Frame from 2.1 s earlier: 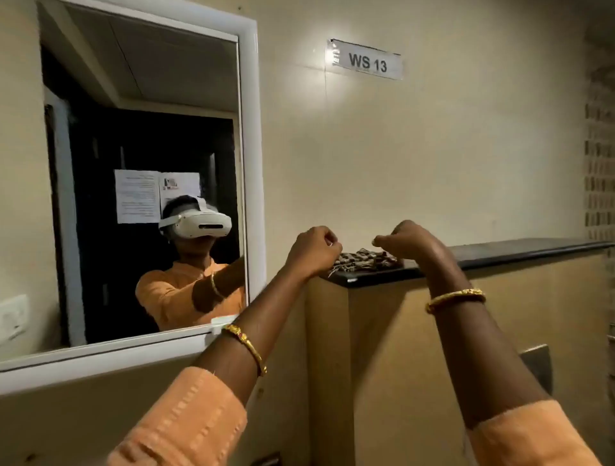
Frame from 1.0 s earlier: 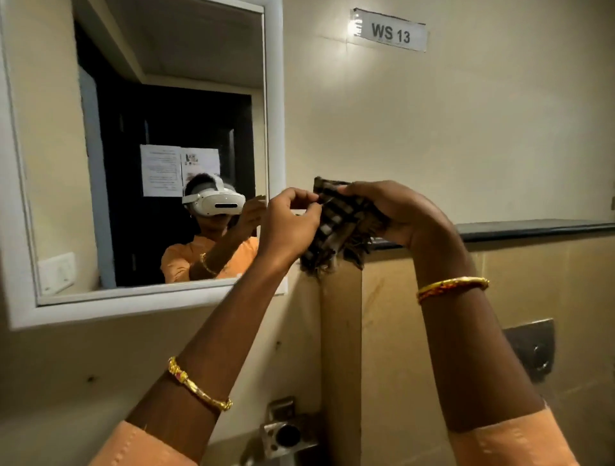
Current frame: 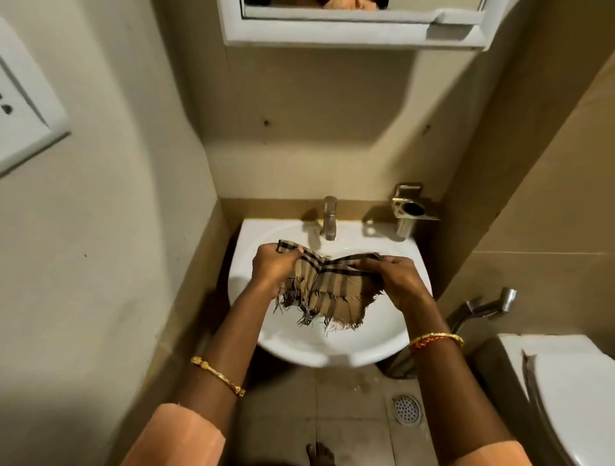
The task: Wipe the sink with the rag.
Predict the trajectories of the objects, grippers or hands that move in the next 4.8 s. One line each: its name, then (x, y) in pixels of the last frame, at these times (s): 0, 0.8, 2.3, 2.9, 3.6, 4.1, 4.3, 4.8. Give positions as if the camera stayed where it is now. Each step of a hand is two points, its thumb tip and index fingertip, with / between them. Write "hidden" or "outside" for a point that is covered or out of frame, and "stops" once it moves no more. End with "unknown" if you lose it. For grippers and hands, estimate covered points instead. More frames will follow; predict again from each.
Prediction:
black and beige checked rag: (327, 285) (295, 264) (270, 226) (257, 240) (260, 224) (246, 238) (246, 232) (245, 244)
left hand: (302, 249)/(300, 254) (277, 239)/(282, 246) (241, 276)/(230, 274) (241, 274)/(230, 272) (241, 276)/(228, 273) (240, 293)/(228, 288) (227, 303)/(223, 296) (220, 303)/(226, 299)
right hand: (355, 265)/(359, 264) (304, 258)/(300, 252) (258, 234)/(260, 221) (251, 258)/(247, 243) (253, 236)/(245, 220) (245, 253)/(231, 244) (241, 252)/(229, 239) (237, 265)/(228, 250)

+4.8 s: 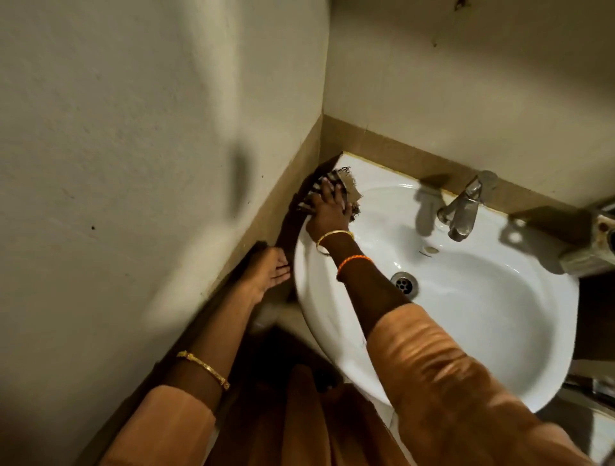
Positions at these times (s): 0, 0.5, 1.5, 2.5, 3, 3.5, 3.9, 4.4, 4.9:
black and beige checked rag: (333, 191) (341, 190) (377, 197) (303, 259) (309, 290) (314, 310) (332, 317) (380, 373) (468, 403)
left hand: (283, 259)/(291, 257) (296, 233)/(297, 239) (306, 240)/(298, 232) (258, 227)/(278, 241) (277, 250)/(295, 259) (293, 274)/(300, 273) (309, 296)/(300, 280) (329, 328)/(325, 328) (346, 349)/(316, 335)
right hand: (315, 216)/(311, 190) (336, 214)/(327, 187) (366, 217)/(371, 190) (290, 279)/(285, 261) (303, 315)/(301, 290) (308, 330)/(310, 316) (313, 319)/(320, 298) (357, 384)/(360, 358) (437, 411)/(436, 387)

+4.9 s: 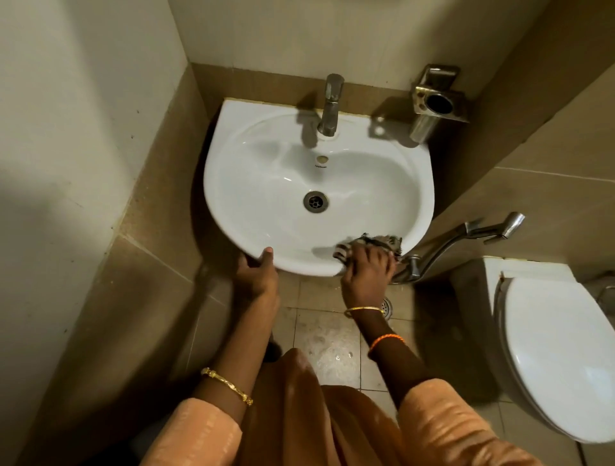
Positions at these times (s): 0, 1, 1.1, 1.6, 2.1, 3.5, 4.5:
black and beige checked rag: (370, 250) (418, 218) (415, 223) (425, 201) (424, 171) (357, 127) (353, 130)
left hand: (271, 249)/(246, 254) (338, 272)/(326, 257) (353, 270)/(341, 255) (378, 268)/(366, 255) (400, 254)/(380, 249) (299, 183)/(303, 186) (224, 211)/(219, 199)
right hand: (350, 264)/(349, 251) (416, 237)/(409, 223) (410, 239)/(402, 226) (419, 219)/(411, 210) (416, 191)/(416, 179) (350, 151)/(350, 120) (327, 145)/(339, 120)

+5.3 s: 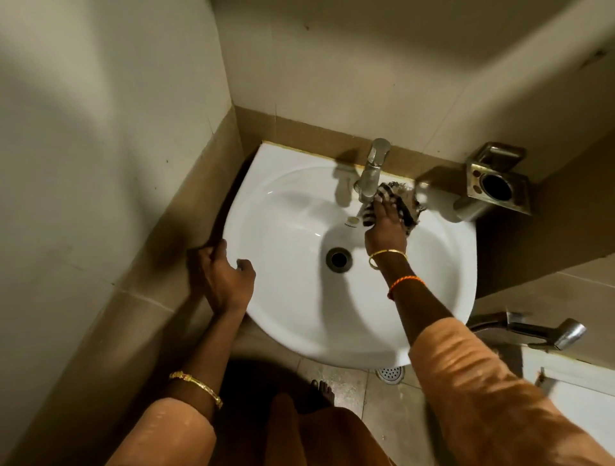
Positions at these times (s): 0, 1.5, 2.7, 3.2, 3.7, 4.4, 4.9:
black and beige checked rag: (393, 205) (412, 195) (375, 205) (339, 166) (300, 167) (277, 152) (246, 257)
left hand: (241, 261)/(224, 243) (237, 240)/(216, 234) (236, 239)/(221, 233) (236, 238)/(223, 233) (242, 237)/(230, 236) (240, 235)/(229, 229) (212, 237)/(219, 233)
right hand: (379, 229)/(380, 196) (408, 207)/(407, 192) (353, 225)/(351, 214) (336, 172)/(340, 165) (282, 181)/(294, 158) (266, 168)/(262, 153) (249, 274)/(236, 252)

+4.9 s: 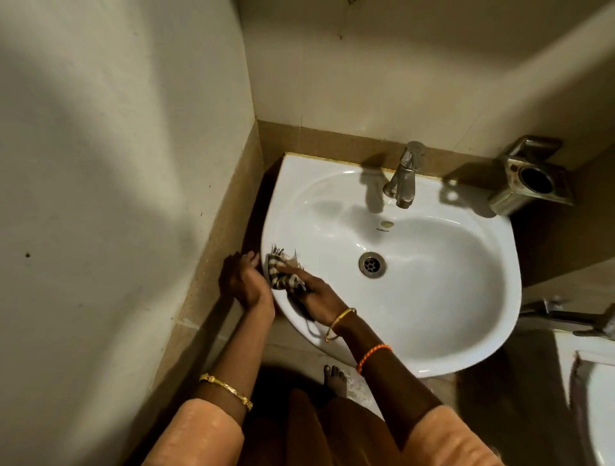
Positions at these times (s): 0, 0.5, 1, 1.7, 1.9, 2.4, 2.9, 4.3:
black and beige checked rag: (287, 273) (319, 202) (360, 218) (321, 212) (332, 215) (301, 278) (314, 307) (401, 335)
left hand: (253, 257)/(257, 252) (267, 251)/(262, 246) (277, 251)/(264, 236) (278, 251)/(264, 237) (279, 252)/(264, 238) (277, 251)/(263, 235) (274, 248)/(261, 234) (280, 289)/(266, 276)
right hand: (293, 291)/(277, 269) (309, 215)/(325, 197) (345, 223)/(366, 214) (318, 223)/(313, 220) (329, 228)/(327, 221) (313, 279)/(296, 279) (327, 317)/(303, 307) (366, 333)/(372, 321)

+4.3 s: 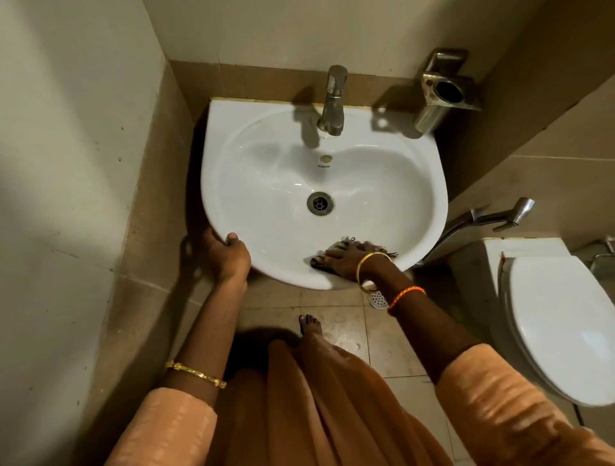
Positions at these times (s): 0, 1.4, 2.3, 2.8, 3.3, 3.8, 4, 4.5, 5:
black and beige checked rag: (350, 255) (394, 230) (393, 171) (387, 161) (367, 165) (347, 170) (302, 171) (265, 145) (294, 164)
left hand: (229, 235)/(213, 226) (249, 239)/(203, 234) (274, 230)/(227, 223) (241, 221)/(203, 217) (227, 224)/(202, 214) (218, 207)/(196, 201) (219, 205)/(198, 202) (227, 206)/(208, 206) (221, 202)/(200, 201)
right hand: (318, 258)/(324, 250) (386, 238)/(381, 231) (393, 185)/(386, 164) (371, 169)/(401, 153) (356, 164)/(390, 157) (343, 171)/(359, 161) (301, 167)/(321, 162) (256, 155)/(274, 137) (292, 175)/(299, 163)

